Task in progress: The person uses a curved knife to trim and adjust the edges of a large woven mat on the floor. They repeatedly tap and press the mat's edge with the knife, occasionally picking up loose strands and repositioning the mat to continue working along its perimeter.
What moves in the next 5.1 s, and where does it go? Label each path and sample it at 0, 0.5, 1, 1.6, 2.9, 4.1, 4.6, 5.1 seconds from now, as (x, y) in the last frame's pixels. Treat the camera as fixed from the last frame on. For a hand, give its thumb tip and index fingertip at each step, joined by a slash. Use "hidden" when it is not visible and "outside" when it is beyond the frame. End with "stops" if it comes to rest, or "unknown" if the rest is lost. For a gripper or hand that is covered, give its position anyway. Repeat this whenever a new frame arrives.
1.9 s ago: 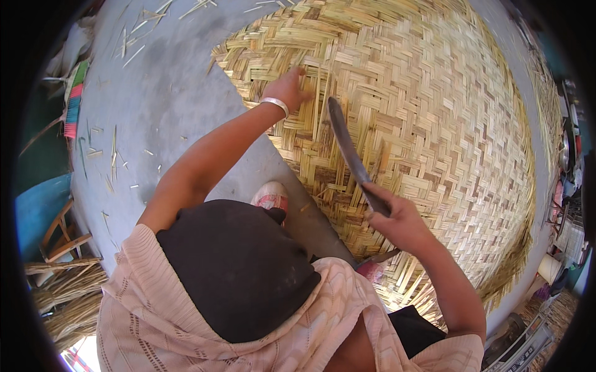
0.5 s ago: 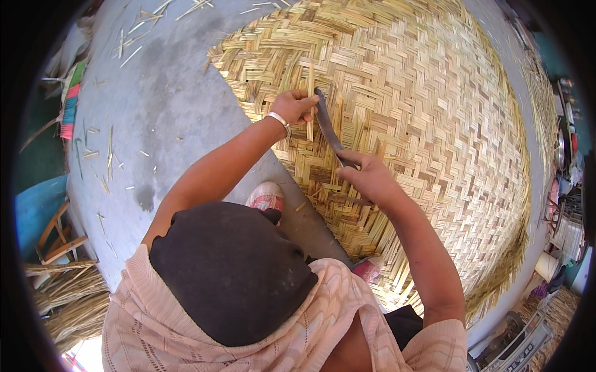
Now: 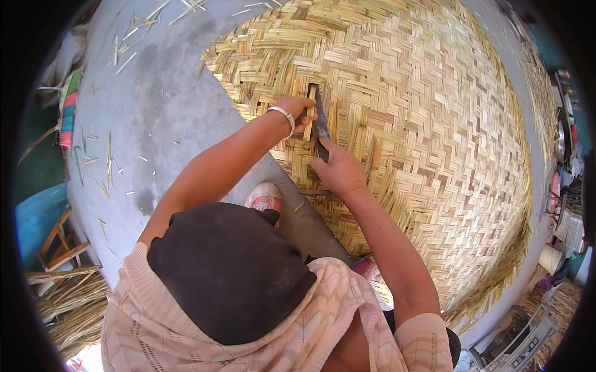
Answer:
long curved dark metal knife: (321, 135) (329, 149) (353, 163) (340, 163) (328, 141) (391, 173) (354, 187) (346, 171)
left hand: (315, 100)/(313, 106) (314, 110)/(296, 108) (321, 99)/(317, 93) (322, 103)/(316, 105) (323, 101)/(309, 111) (326, 115)/(318, 105) (333, 139)/(323, 143) (323, 133)/(321, 140)
right hand: (318, 160)/(323, 140) (333, 185)/(337, 163) (371, 204)/(362, 176) (357, 201)/(350, 175) (325, 170)/(330, 146) (401, 222)/(398, 192) (375, 233)/(366, 201) (358, 202)/(352, 183)

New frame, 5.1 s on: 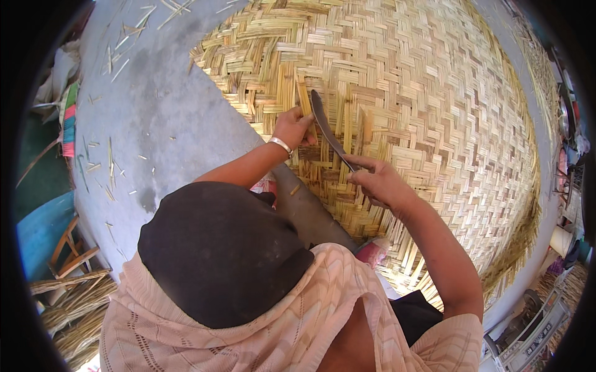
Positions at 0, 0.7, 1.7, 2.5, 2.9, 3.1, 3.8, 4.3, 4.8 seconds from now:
long curved dark metal knife: (337, 148) (336, 147) (328, 135) (349, 155) (337, 138) (336, 138) (338, 138) (388, 161) (346, 160)
left hand: (313, 114)/(312, 122) (306, 98)/(306, 108) (317, 114)/(304, 119) (310, 104)/(303, 105) (314, 109)/(307, 95) (314, 113)/(308, 98) (313, 116)/(308, 99) (328, 108)/(323, 104) (320, 116)/(319, 119)
right hand: (351, 178)/(345, 161) (350, 175)/(345, 159) (326, 164)/(330, 141) (363, 195)/(361, 170) (342, 170)/(342, 147) (342, 169)/(341, 147) (346, 170)/(345, 150) (399, 207)/(394, 178) (357, 196)/(357, 174)

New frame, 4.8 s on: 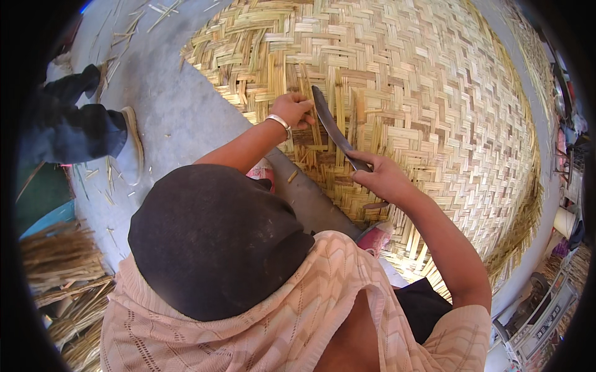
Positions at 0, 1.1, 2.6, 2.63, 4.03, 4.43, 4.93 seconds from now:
long curved dark metal knife: (341, 142) (332, 129) (362, 154) (362, 154) (367, 156) stops
left hand: (313, 102)/(312, 105) (319, 96)/(312, 108) (329, 121)/(321, 121) (329, 121)/(320, 121) (332, 120)/(334, 119) (338, 120)/(331, 102) (324, 121)/(321, 122)
right hand: (355, 177)/(353, 156) (335, 158)/(335, 135) (377, 197)/(373, 174) (377, 195)/(372, 171) stops

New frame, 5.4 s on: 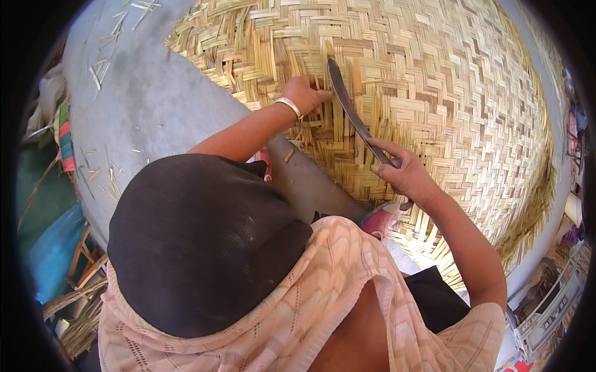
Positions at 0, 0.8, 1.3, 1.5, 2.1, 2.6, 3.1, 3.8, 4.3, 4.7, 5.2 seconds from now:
long curved dark metal knife: (360, 128) (363, 121) (350, 129) (350, 128) (338, 109) (338, 109) (381, 153) (397, 148) (375, 112) (380, 104) (380, 137)
left hand: (331, 94)/(321, 91) (325, 90)/(323, 90) (319, 97)/(312, 104) (319, 89)/(315, 96) (322, 77)/(315, 84) (324, 82)/(314, 92) (321, 94)/(305, 94) (330, 65)/(326, 52) (323, 66)/(316, 60) (337, 202)/(345, 196) (335, 102)/(328, 103)
right hand: (377, 171)/(371, 146) (381, 165)/(373, 138) (367, 169)/(361, 144) (365, 164)/(362, 141) (341, 138)/(342, 111) (342, 140)/(342, 110) (400, 195)/(396, 161) (432, 188)/(423, 156) (401, 141)/(392, 120) (403, 133)/(394, 115) (407, 185)/(390, 155)

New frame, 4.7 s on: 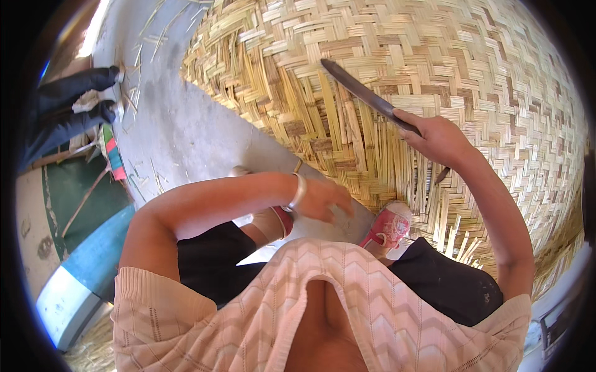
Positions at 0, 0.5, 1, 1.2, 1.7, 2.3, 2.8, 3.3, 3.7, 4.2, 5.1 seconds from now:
long curved dark metal knife: (380, 105) (360, 149) (355, 158) (356, 151) (352, 139) (350, 130) (390, 160) (364, 169) (367, 159) (366, 143) (363, 133)
left hand: (338, 212)/(348, 205) (334, 109)/(332, 110) (326, 110)/(329, 114) (327, 109)/(326, 118) (326, 104)/(325, 110) (333, 107)/(322, 116) (327, 105)/(313, 109) (343, 105)/(343, 110) (333, 107)/(333, 113) (331, 96)/(331, 110) (339, 125)/(346, 111)
right hand: (407, 136)/(400, 115) (392, 201)/(379, 166) (378, 202)/(367, 173) (375, 190)/(369, 164) (362, 170)/(362, 147) (360, 157)/(360, 140) (408, 207)/(404, 172) (388, 219)/(378, 184) (380, 193)/(374, 168) (379, 175)/(377, 151) (370, 168)/(372, 144)

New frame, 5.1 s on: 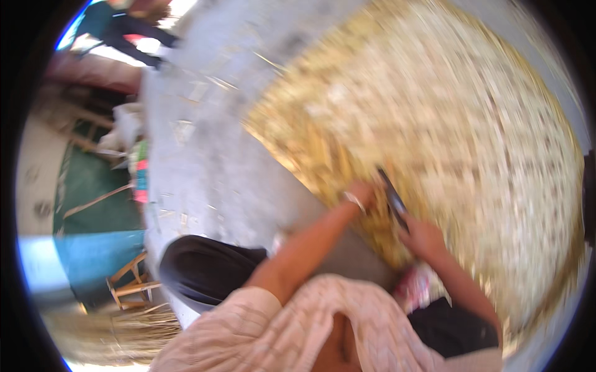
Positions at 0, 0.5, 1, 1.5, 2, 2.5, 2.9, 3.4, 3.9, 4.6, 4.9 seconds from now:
long curved dark metal knife: (397, 205) (415, 228) (417, 238) (418, 203) (421, 206) (410, 232) (416, 228) (404, 225) (405, 219) (437, 224) (446, 219)
left hand: (373, 200)/(380, 189) (383, 194)/(371, 195) (388, 161)/(397, 145) (381, 169)/(376, 159) (384, 256)/(388, 252) (384, 199)/(383, 200) (385, 196)/(382, 204) (385, 193)/(383, 204) (390, 206)/(374, 208) (401, 192)/(395, 186) (400, 203)/(397, 207)
right hand: (401, 232)/(403, 215) (424, 260)/(428, 234) (442, 263)/(437, 245) (438, 228)/(432, 209) (434, 230)/(430, 213) (424, 262)/(416, 244) (430, 255)/(423, 238) (409, 251)/(410, 229) (412, 245)/(412, 230) (441, 261)/(443, 234) (452, 253)/(448, 231)

